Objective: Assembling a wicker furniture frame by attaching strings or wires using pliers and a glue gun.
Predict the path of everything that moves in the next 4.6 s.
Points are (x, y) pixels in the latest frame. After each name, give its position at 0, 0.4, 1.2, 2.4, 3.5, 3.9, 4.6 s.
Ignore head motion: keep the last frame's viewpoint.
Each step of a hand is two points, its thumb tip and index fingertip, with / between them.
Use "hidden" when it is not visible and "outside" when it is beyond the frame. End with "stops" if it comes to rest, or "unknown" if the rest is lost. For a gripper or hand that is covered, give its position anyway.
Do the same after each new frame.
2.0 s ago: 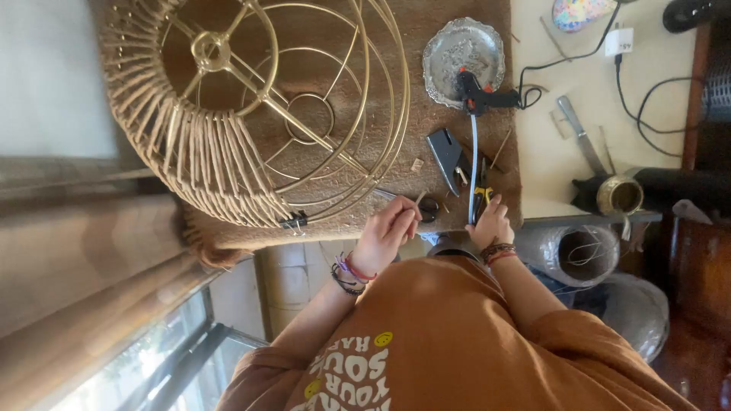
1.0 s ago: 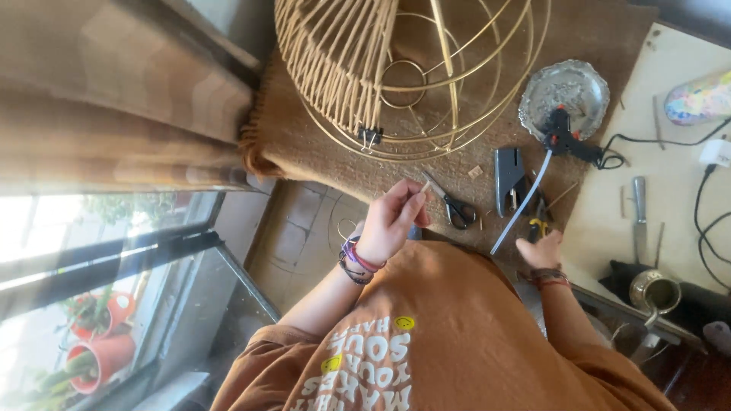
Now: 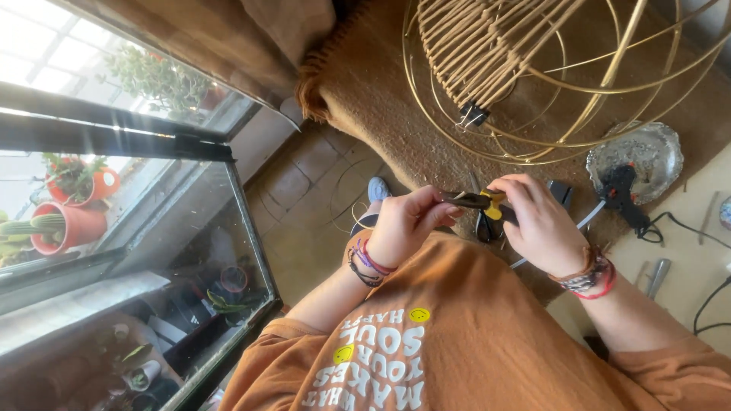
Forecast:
yellow and black pliers: (489, 203) (453, 200) (457, 196) (554, 149) (552, 131) (582, 135) (557, 137)
long wicker strand: (457, 196) (422, 192) (422, 192) (430, 162) (378, 129) (389, 134) (395, 143)
left hand: (455, 208)/(449, 212) (424, 203)/(425, 211) (419, 205)/(426, 215) (425, 170)/(435, 171) (492, 111)/(491, 97) (491, 121)/(495, 103) (489, 121)/(493, 112)
right hand: (511, 215)/(490, 187) (476, 208)/(461, 192) (478, 203)/(460, 189) (541, 178)/(517, 173) (517, 171)/(497, 132) (580, 159)/(559, 158) (605, 145)/(597, 131)

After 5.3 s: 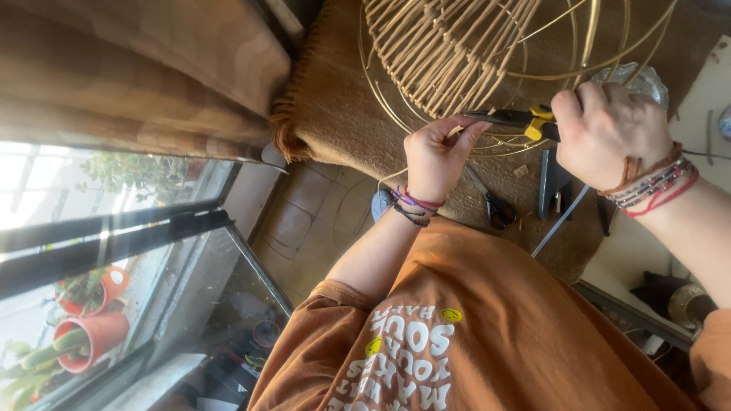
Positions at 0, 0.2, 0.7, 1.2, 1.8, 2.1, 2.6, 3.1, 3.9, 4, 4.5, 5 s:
yellow and black pliers: (535, 121) (534, 122) (499, 114) (492, 124) (498, 133) (499, 136) (496, 136) (495, 143) (498, 138) (495, 136) (560, 161) (521, 183)
long wicker strand: (392, 176) (394, 169) (407, 146) (421, 121) (429, 123) (429, 124) (428, 125) (428, 127) (427, 123) (426, 122) hidden hidden
left hand: (485, 126)/(478, 124) (486, 122)/(481, 119) (450, 111)/(450, 109) (450, 115)/(445, 118) (452, 117)/(449, 122) (453, 121)/(446, 122) (451, 124)/(432, 133) (453, 122)/(451, 125) (455, 119)/(446, 124) (454, 120)/(441, 124) (463, 121)/(466, 102) (435, 120)/(455, 78)
right hand: (587, 111)/(573, 109) (570, 106)/(566, 99) (544, 102)/(540, 107) (530, 120)/(532, 122) (539, 137)/(530, 126) (534, 149)/(530, 129) (537, 139)/(529, 127) (537, 156)/(526, 154) (528, 152)/(538, 137) (530, 150)/(534, 130) (570, 173)/(579, 145) (529, 205)/(545, 186)

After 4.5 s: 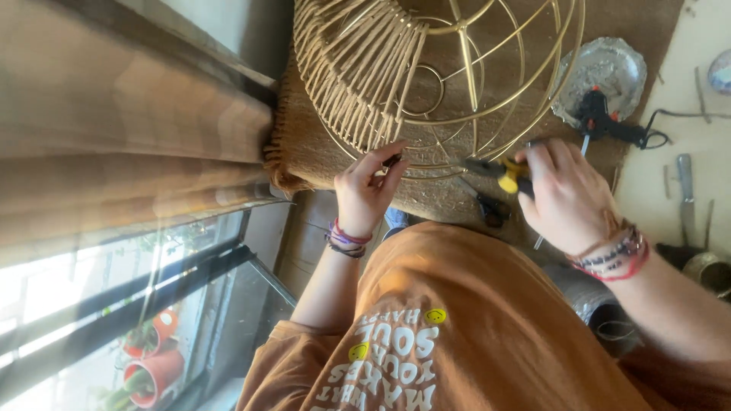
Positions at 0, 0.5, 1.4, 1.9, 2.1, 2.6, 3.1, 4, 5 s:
black hot glue gun: (597, 118) (597, 118) (597, 118) (597, 118) (597, 118) (597, 118) (596, 108) (605, 133) (542, 207)
long wicker strand: hidden hidden (287, 30) (288, 72) (300, 81) (306, 76) (310, 89) (301, 84) (313, 87)
left hand: (404, 161)/(402, 146) (365, 179)/(371, 143) (452, 108)/(431, 123) (455, 144)/(430, 159) (448, 190)/(445, 156) (451, 167)/(460, 162) (451, 168)/(457, 162) (462, 170)/(467, 172) (464, 179)/(465, 183)
right hand: (523, 183)/(523, 158) (519, 199)/(532, 178) (469, 190)/(471, 180) (450, 175)/(443, 188) (453, 199)/(444, 205) (596, 161)/(608, 137) (615, 122)/(614, 103) (604, 148)/(607, 149) (548, 218)/(555, 213)

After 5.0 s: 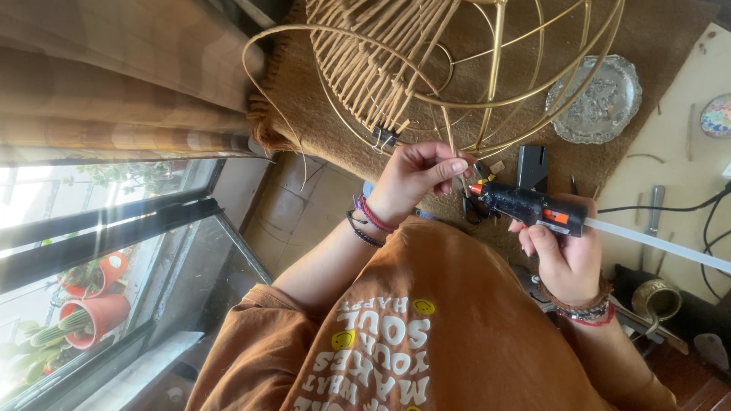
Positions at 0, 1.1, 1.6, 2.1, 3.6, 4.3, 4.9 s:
black hot glue gun: (535, 209) (536, 207) (538, 213) (534, 215) (579, 126) stops
long wicker strand: (320, 27) (315, 26) (318, 26) (318, 27) (311, 6) outside outside
left hand: (462, 165)/(462, 170) (464, 164)/(467, 166) (465, 165)/(466, 168) (466, 162)/(465, 170) (438, 167)/(434, 145) (389, 129)/(391, 122) (393, 124)/(395, 118)
right hand: (537, 222)/(543, 218) (537, 221)/(542, 217) (542, 228)/(538, 235) (538, 229)/(528, 232) (448, 154)/(442, 157) (441, 123)/(434, 124) (443, 103)/(438, 99)

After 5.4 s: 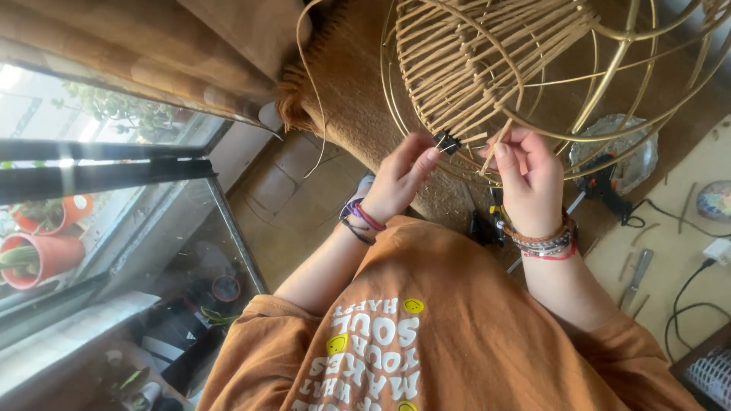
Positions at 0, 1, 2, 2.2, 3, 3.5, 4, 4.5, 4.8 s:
long wicker strand: (451, 11) (491, 26) (399, 2) (398, 2) (471, 31) (484, 40) (494, 42) (492, 37) (495, 34)
black binder clip: (448, 143) (426, 168) hidden hidden hidden hidden hidden hidden hidden
left hand: (436, 152)/(438, 149) (440, 172)/(418, 157) (459, 152)/(461, 157) (468, 170)/(482, 165) (457, 155)/(443, 152) (449, 170)/(436, 160) (450, 160)/(448, 159) (442, 165)/(445, 161) (460, 154)/(463, 156)
right hand: (502, 144)/(497, 145) (507, 141)/(498, 142) (510, 148)/(499, 150) (509, 148)/(498, 150) (512, 152)/(502, 162) (511, 149)/(503, 163) (506, 148)/(499, 162) (504, 144)/(495, 156) (501, 139)/(492, 151)

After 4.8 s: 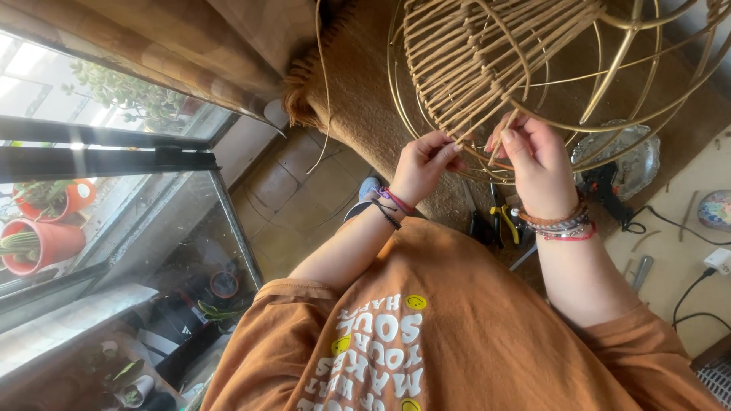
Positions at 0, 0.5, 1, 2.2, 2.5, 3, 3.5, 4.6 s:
long wicker strand: (500, 23) (508, 27) (530, 36) (571, 52) (574, 51) (570, 49) stops
left hand: (462, 146)/(465, 148) (484, 144)/(485, 125) (483, 140)/(482, 129) (479, 140)/(474, 124) (480, 140)/(476, 122) (480, 139)/(475, 125) (481, 139)/(475, 122) (490, 137)/(496, 125)
right hand: (503, 129)/(494, 141) (525, 128)/(517, 133) (530, 120)/(521, 122) (523, 110)/(525, 110) (524, 111)/(527, 111) (524, 114)/(527, 115) stops

